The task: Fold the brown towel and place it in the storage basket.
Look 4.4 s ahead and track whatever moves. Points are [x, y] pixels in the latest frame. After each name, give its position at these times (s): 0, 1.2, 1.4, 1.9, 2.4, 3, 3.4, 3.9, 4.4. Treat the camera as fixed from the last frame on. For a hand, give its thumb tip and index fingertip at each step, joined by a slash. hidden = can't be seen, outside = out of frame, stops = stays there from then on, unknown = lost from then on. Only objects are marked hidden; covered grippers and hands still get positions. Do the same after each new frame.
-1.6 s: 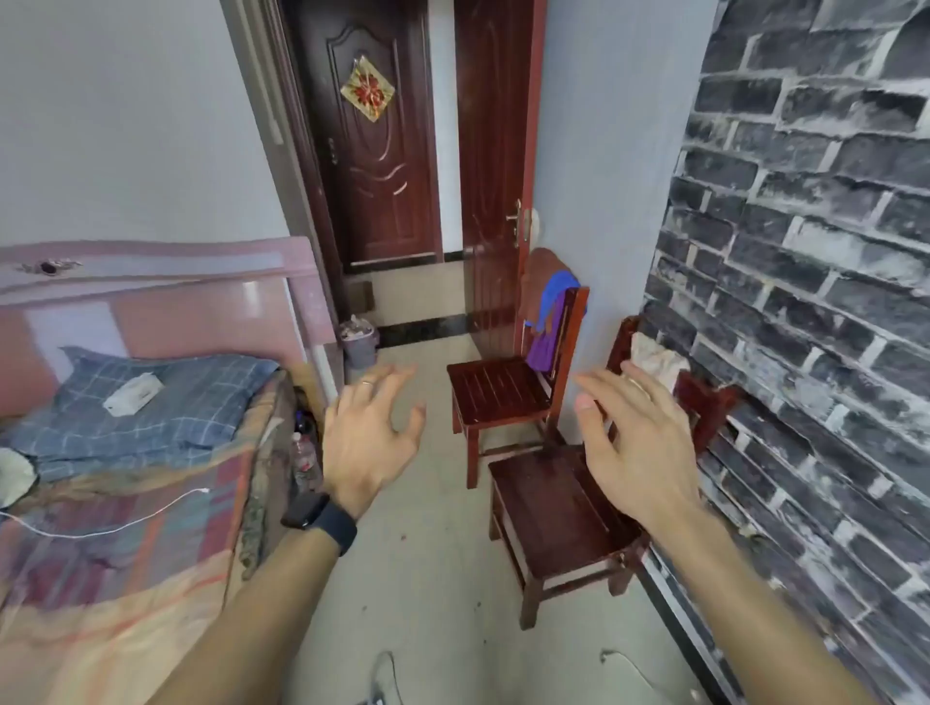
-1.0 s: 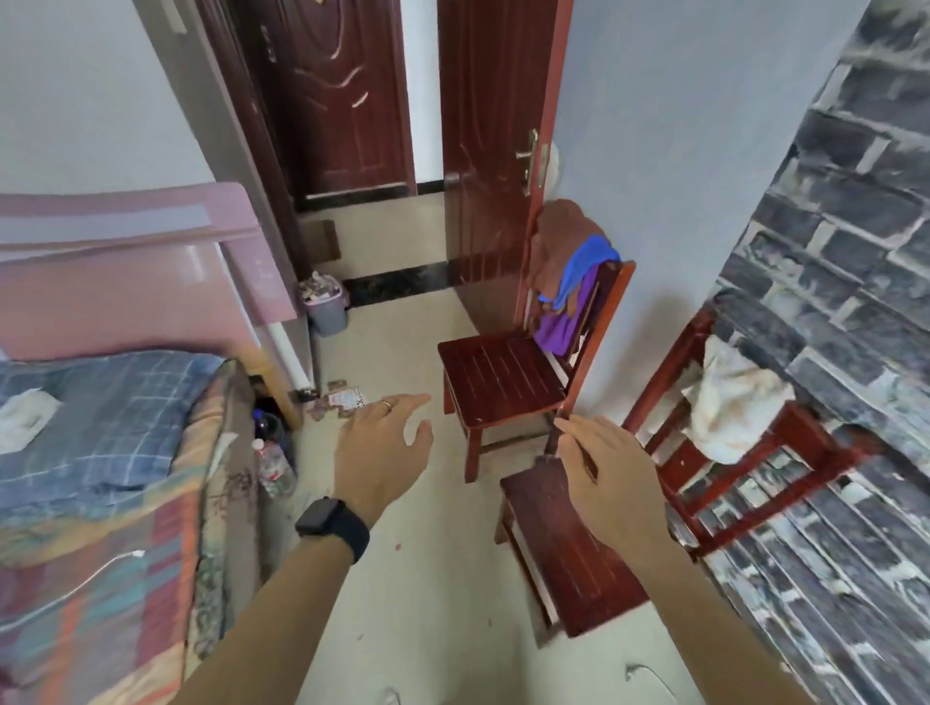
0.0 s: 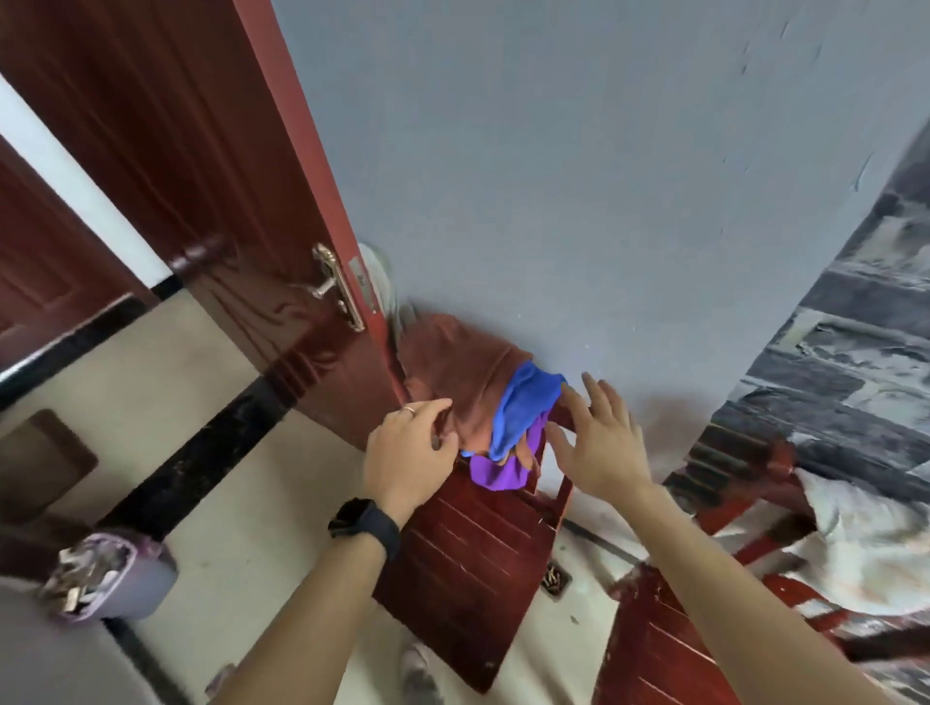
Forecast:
brown towel: [455, 366] [437, 265] [431, 284] [438, 461] [397, 491] [352, 541] [367, 522] [377, 535] [381, 533]
left hand: [450, 435]/[445, 402] [397, 115]/[407, 114] [372, 128]/[372, 101] [374, 397]/[365, 348] [350, 416]/[381, 399] [295, 458]/[303, 455] [271, 419]/[253, 447] [294, 423]/[296, 430] [284, 469]/[315, 452]
right hand: [552, 425]/[566, 383] [439, 340]/[497, 307] [398, 328]/[434, 315] [486, 404]/[489, 394] [408, 443]/[464, 414] [436, 573]/[438, 565] [445, 533]/[449, 525] [502, 562]/[501, 562] [492, 585]/[514, 569]

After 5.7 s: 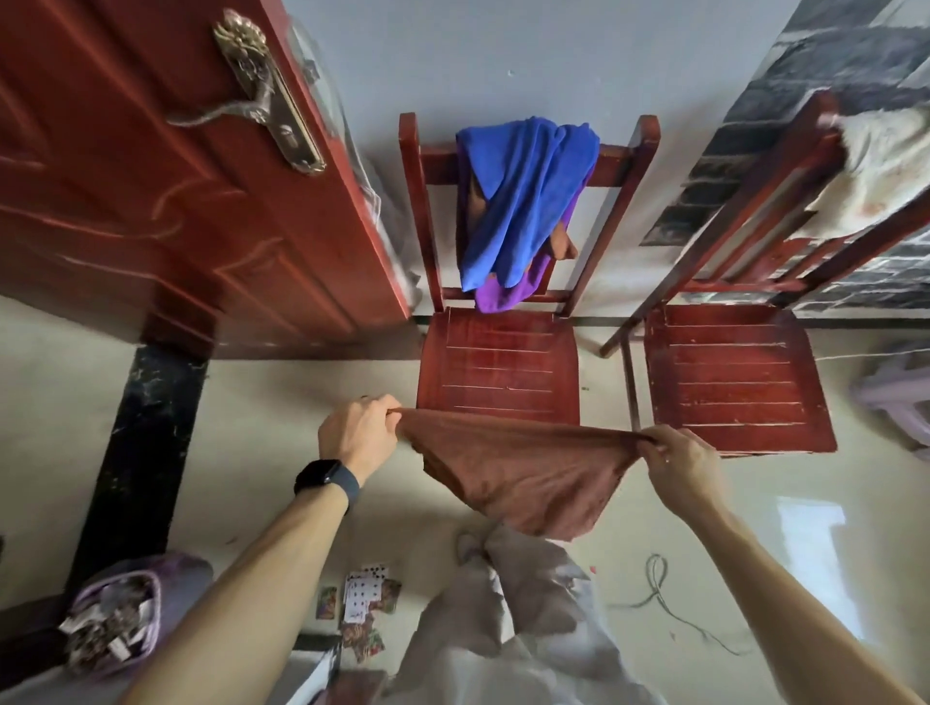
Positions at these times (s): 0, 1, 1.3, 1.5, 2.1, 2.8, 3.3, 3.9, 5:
brown towel: [523, 468] [500, 369] [499, 376] [500, 375] [501, 373] [501, 377] [503, 377] [515, 390] [504, 367]
left hand: [394, 409]/[396, 407] [443, 330]/[432, 308] [437, 416]/[422, 414] [430, 426]/[418, 425] [439, 431]/[432, 434] [442, 444]/[441, 453] [432, 435]/[430, 435] [412, 370]/[421, 357] [388, 329]/[377, 338]
right hand: [644, 448]/[637, 440] [569, 335]/[589, 317] [554, 429]/[569, 432] [555, 438]/[567, 439] [576, 431]/[580, 435] [571, 446]/[580, 449] [571, 441]/[577, 443] [634, 410]/[621, 385] [643, 372]/[637, 366]

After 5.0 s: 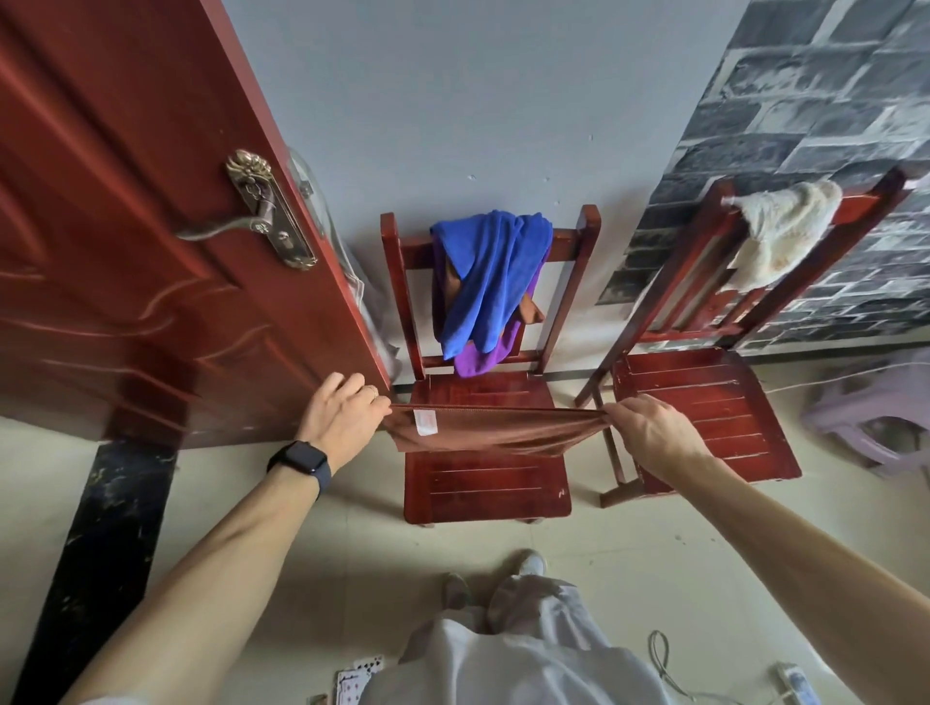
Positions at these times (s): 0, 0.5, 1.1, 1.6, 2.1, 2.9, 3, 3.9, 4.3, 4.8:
brown towel: [494, 429] [493, 397] [482, 443] [484, 476] [484, 478] [484, 473] [484, 470] [500, 444] [498, 441] [494, 460]
left hand: [382, 404]/[372, 413] [394, 360]/[386, 362] [393, 507]/[396, 501] [418, 483]/[416, 485] [420, 441]/[418, 449] [423, 436]/[409, 435] [437, 445]/[422, 434] [501, 423]/[527, 408] [462, 485]/[442, 479] [455, 512]/[445, 513]
right hand: [618, 420]/[613, 416] [614, 368]/[598, 356] [588, 497]/[584, 493] [564, 493]/[566, 490] [551, 442]/[553, 445] [550, 441]/[558, 439] [540, 444]/[553, 433] [500, 509]/[521, 487] [521, 512]/[532, 515] [525, 527]/[535, 531]

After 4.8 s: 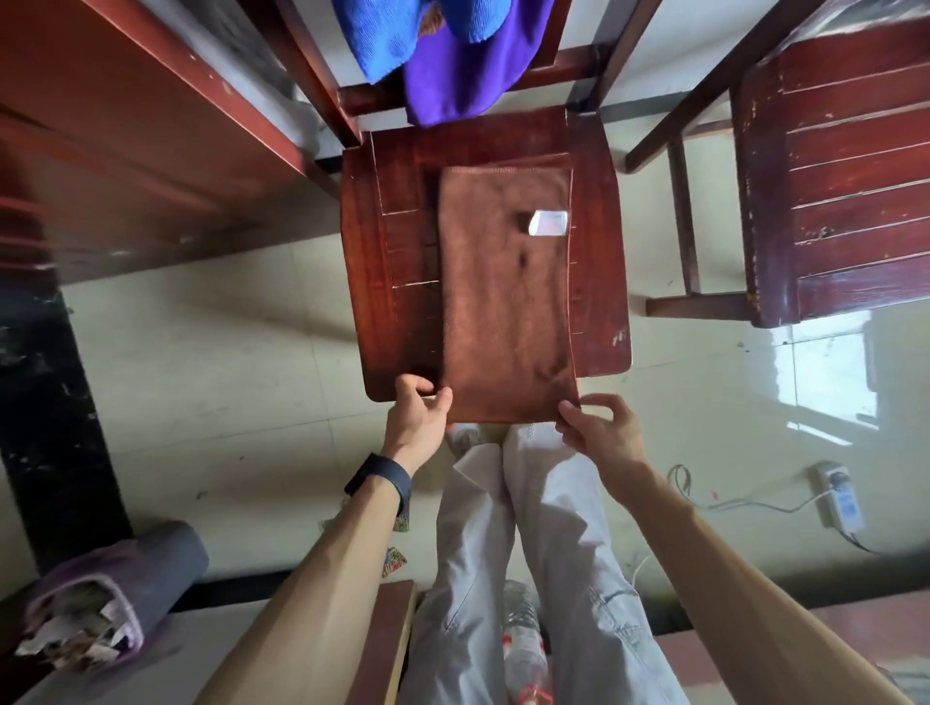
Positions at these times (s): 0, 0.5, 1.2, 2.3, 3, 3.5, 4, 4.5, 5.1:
brown towel: [507, 295] [509, 330] [508, 280] [503, 278] [505, 280] [505, 278] [707, 223] hidden hidden
left hand: [446, 388]/[430, 390] [449, 427]/[460, 405] [443, 217]/[440, 245] [487, 275]/[473, 226] [453, 265]/[429, 262] [454, 274]/[448, 261] [567, 183]/[572, 115] unknown
right hand: [562, 404]/[578, 404] [590, 428]/[583, 396] [577, 215]/[577, 237] [523, 272]/[546, 227] [554, 272]/[573, 266] [551, 277]/[569, 266] [882, 231]/[903, 137] unknown

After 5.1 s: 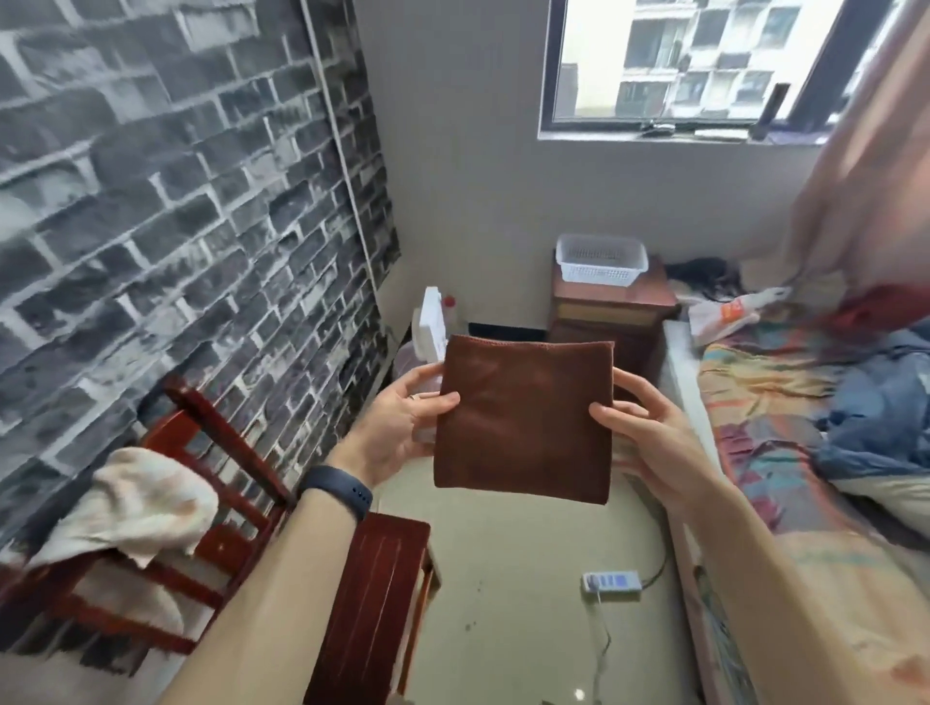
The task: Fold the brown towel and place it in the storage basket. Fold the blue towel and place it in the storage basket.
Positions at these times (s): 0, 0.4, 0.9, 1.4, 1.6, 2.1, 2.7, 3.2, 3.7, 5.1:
brown towel: [523, 419] [566, 319] [583, 239] [604, 241] [605, 239] [594, 255] [587, 268] [589, 262] [588, 265] hidden
left hand: [455, 400]/[455, 367] [520, 303]/[517, 286] [553, 228]/[553, 220] [581, 230]/[578, 231] [585, 225]/[579, 228] [581, 240]/[572, 244] [562, 248]/[557, 239] [588, 260]/[580, 256] [588, 264]/[579, 255] [476, 299]/[456, 306]
right hand: [591, 408]/[595, 371] [613, 312]/[619, 291] [616, 233]/[622, 222] [626, 237]/[627, 230] [625, 237]/[625, 235] [611, 258]/[614, 260] [609, 261]/[616, 264] [602, 265]/[611, 256] [596, 267]/[603, 263] [475, 240]/[470, 249]

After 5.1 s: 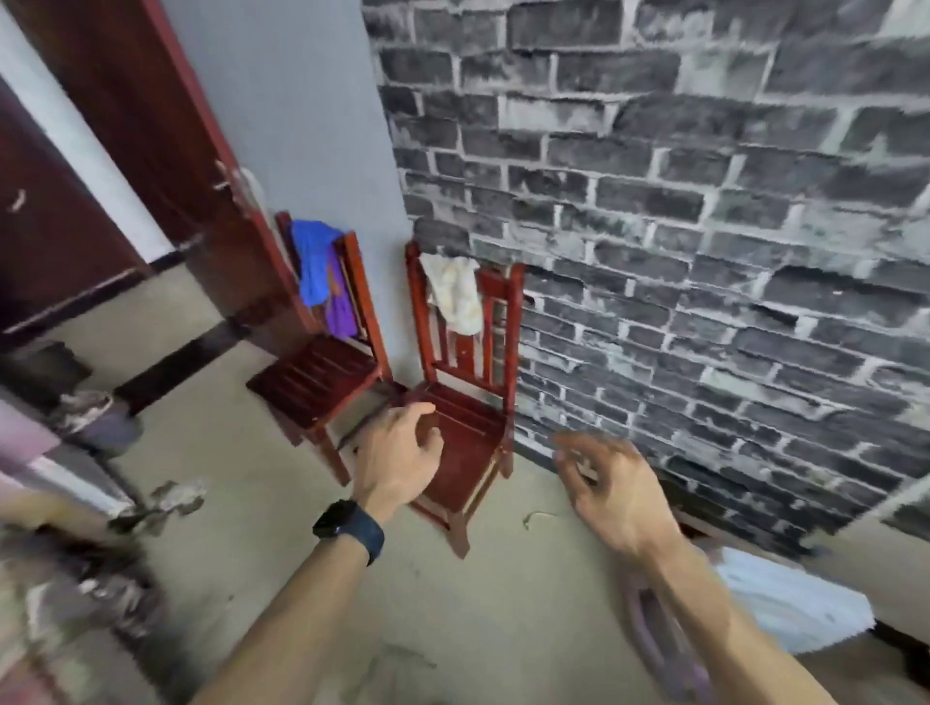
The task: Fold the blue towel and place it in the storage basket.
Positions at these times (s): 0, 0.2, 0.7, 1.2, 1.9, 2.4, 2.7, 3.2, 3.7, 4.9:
blue towel: [314, 254] [314, 254] [314, 254] [314, 254] [314, 254] [305, 229] [272, 162] [234, 242] [263, 257] [256, 268]
left hand: [436, 430]/[433, 406] [317, 381]/[316, 360] [209, 317]/[211, 305] [214, 229]/[214, 221] [297, 235]/[292, 232] [280, 180]/[280, 184] [233, 101]/[233, 106] [195, 193]/[189, 192] [235, 265]/[228, 266] [195, 210]/[192, 210]
right hand: [561, 456]/[549, 449] [427, 370]/[423, 362] [289, 274]/[287, 272] [281, 218]/[280, 214] [318, 254]/[339, 227] [317, 255]/[340, 230] [284, 191]/[308, 209] [229, 167]/[227, 163] [216, 191]/[215, 193] [278, 238]/[289, 244]

